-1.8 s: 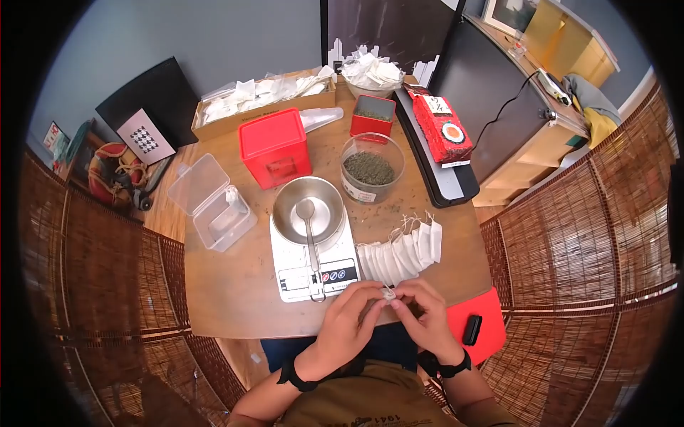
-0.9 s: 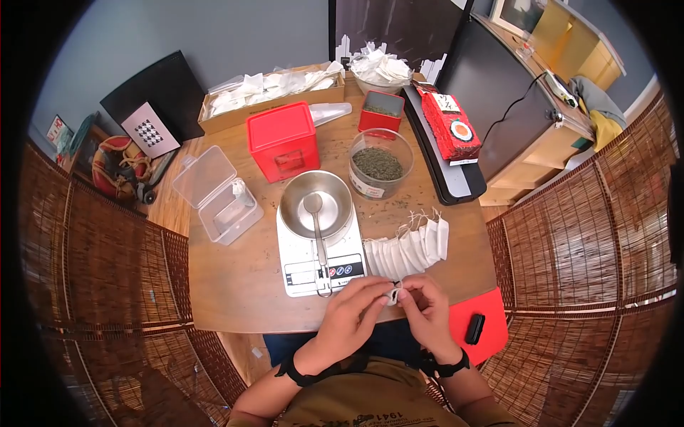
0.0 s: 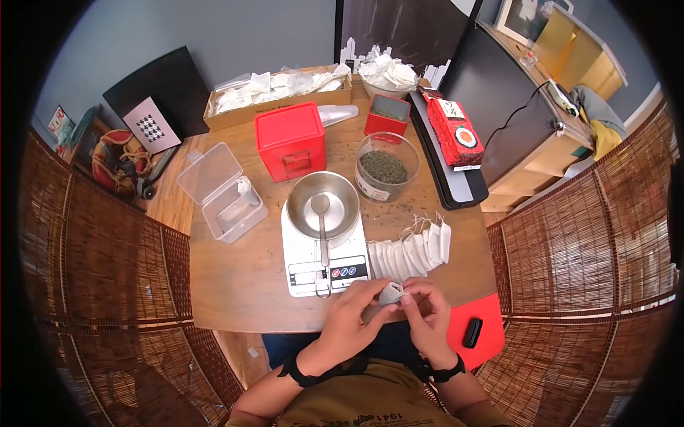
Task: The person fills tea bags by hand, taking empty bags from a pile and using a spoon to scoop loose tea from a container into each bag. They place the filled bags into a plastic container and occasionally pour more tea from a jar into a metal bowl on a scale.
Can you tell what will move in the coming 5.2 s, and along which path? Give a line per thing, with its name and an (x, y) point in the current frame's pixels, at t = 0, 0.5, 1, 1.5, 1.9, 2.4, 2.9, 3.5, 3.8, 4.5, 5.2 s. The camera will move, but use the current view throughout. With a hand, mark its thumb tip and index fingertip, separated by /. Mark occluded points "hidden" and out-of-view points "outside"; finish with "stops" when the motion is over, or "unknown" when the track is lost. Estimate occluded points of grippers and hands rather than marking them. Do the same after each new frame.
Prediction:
white tea bag: (390, 295) (392, 294) (419, 161) (394, 144) (389, 143) (387, 149) (388, 151) (391, 147) (384, 155) (392, 148) (389, 150)
white tea bag: (247, 191) (247, 191) (247, 191) (247, 191) (247, 191) (247, 191) (247, 191) (247, 191) (247, 191) (238, 189) (252, 217)
left hand: (390, 304)/(390, 281) (390, 309)/(392, 276) (293, 263)/(275, 239) (281, 261)/(265, 243) (283, 261)/(266, 243) (284, 261)/(269, 243) (285, 261)/(269, 244) (280, 256)/(263, 238) (264, 221)/(244, 199) (257, 209)/(234, 190) (251, 235)/(242, 221)
right hand: (403, 298)/(405, 290) (396, 303)/(394, 280) (435, 171)/(443, 152) (412, 144)/(413, 130) (407, 140)/(409, 127) (408, 142)/(409, 131) (403, 150)/(404, 139) (412, 140)/(411, 137) (408, 146)/(406, 142) stops

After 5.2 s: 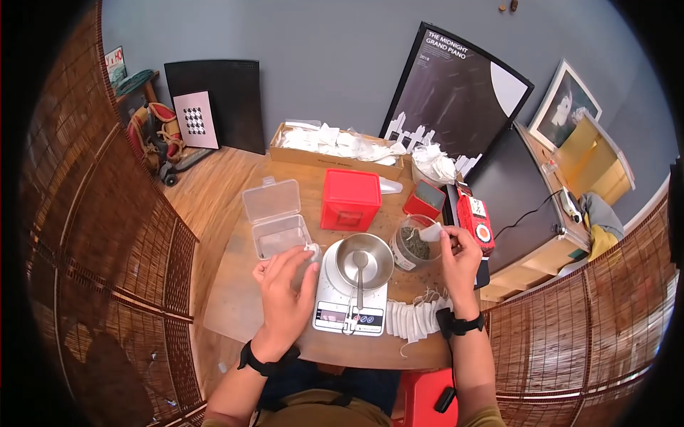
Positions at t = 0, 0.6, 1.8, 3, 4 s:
white tea bag: (430, 233) (428, 237) (435, 235) (454, 313) (454, 313)
white tea bag: (311, 253) (314, 291) hidden (406, 349) (402, 351)
left hand: (313, 268)/(309, 255) (330, 289)/(319, 285) (345, 306)/(337, 305) (405, 356)/(405, 349) (396, 353)/(400, 347)
right hand: (443, 233)/(443, 231) (445, 236)/(445, 234) (449, 235)/(448, 234) (422, 351)/(423, 345) (406, 354)/(409, 349)

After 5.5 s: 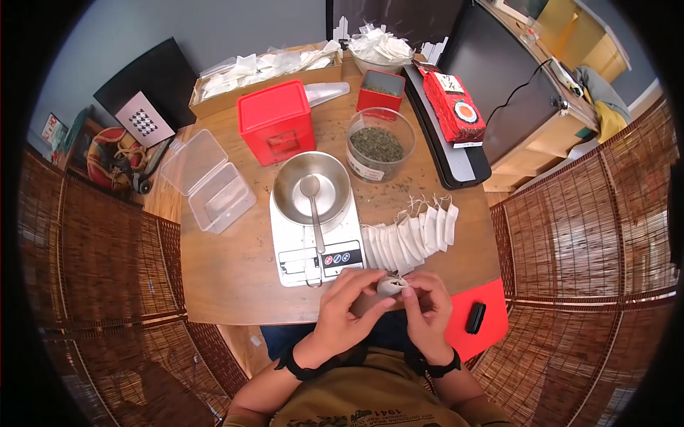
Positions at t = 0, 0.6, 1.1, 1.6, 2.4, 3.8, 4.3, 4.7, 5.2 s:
white tea bag: (391, 287) (388, 275) (398, 130) (387, 123) (391, 119) (385, 122) (384, 122) (383, 125) (399, 122)
left hand: (382, 294)/(384, 277) (380, 299)/(373, 258) (280, 262)/(257, 235) (279, 258)/(259, 236) (284, 261)/(264, 238) stops
right hand: (404, 289)/(406, 284) (405, 275)/(403, 253) (410, 129)/(417, 116) (397, 122)/(399, 110) (400, 118)/(405, 105) (402, 112)/(403, 111) (398, 113)/(400, 112) (405, 110)/(407, 108) (414, 115)/(414, 116)

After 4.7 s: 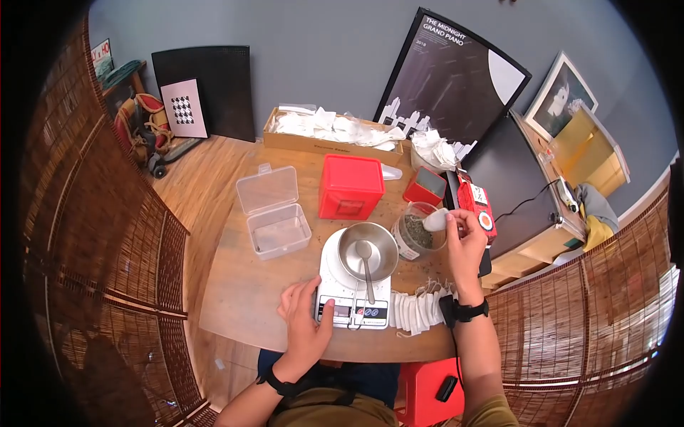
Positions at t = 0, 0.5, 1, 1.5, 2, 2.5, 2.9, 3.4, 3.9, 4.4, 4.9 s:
white tea bag: (435, 221) (444, 220) (440, 225) (462, 297) (453, 308) (450, 301) (450, 303) hidden hidden hidden hidden
right hand: (454, 215)/(455, 213) (457, 219)/(456, 219) (459, 222)/(458, 221) (468, 311)/(471, 308) (446, 320)/(456, 309) (448, 320)/(453, 313) (439, 320)/(449, 316) (445, 268)/(456, 256) (430, 256)/(441, 254) (439, 260)/(447, 247) (459, 279)/(462, 274)

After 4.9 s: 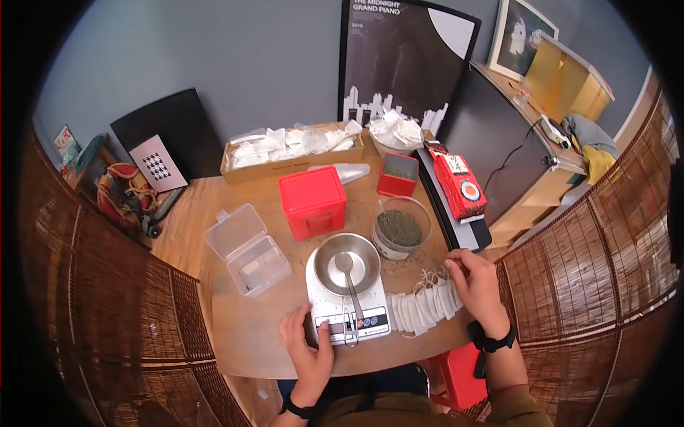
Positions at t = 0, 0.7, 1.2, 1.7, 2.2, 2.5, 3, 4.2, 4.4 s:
clear round jar of loose tea: (401, 227) (401, 228) (424, 226) (422, 237) (401, 236) (393, 235) (383, 231) stops
right hand: (452, 266)/(454, 260) (417, 257)/(426, 239) (429, 258)/(450, 249) (422, 266)/(453, 251) (404, 272)/(419, 252) (395, 270)/(391, 239) (385, 270)/(372, 227) (382, 269)/(367, 234) (382, 269)/(369, 233)

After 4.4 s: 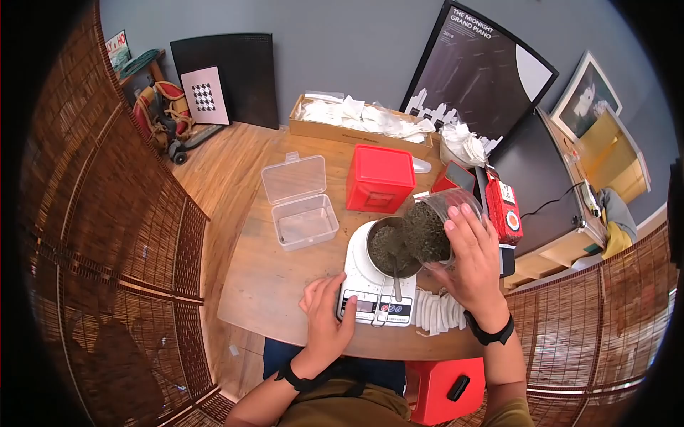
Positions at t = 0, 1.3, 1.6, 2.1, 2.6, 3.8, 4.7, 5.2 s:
clear round jar of loose tea: (445, 226) (446, 229) (447, 229) (444, 233) (457, 232) (440, 247) (460, 245) (463, 232)
right hand: (434, 261)/(445, 223) (434, 260)/(445, 223) (435, 262)/(447, 222) (435, 264)/(459, 218) (444, 268)/(491, 212) (437, 277)/(460, 211) (450, 275)/(494, 217) (461, 251)/(491, 222)

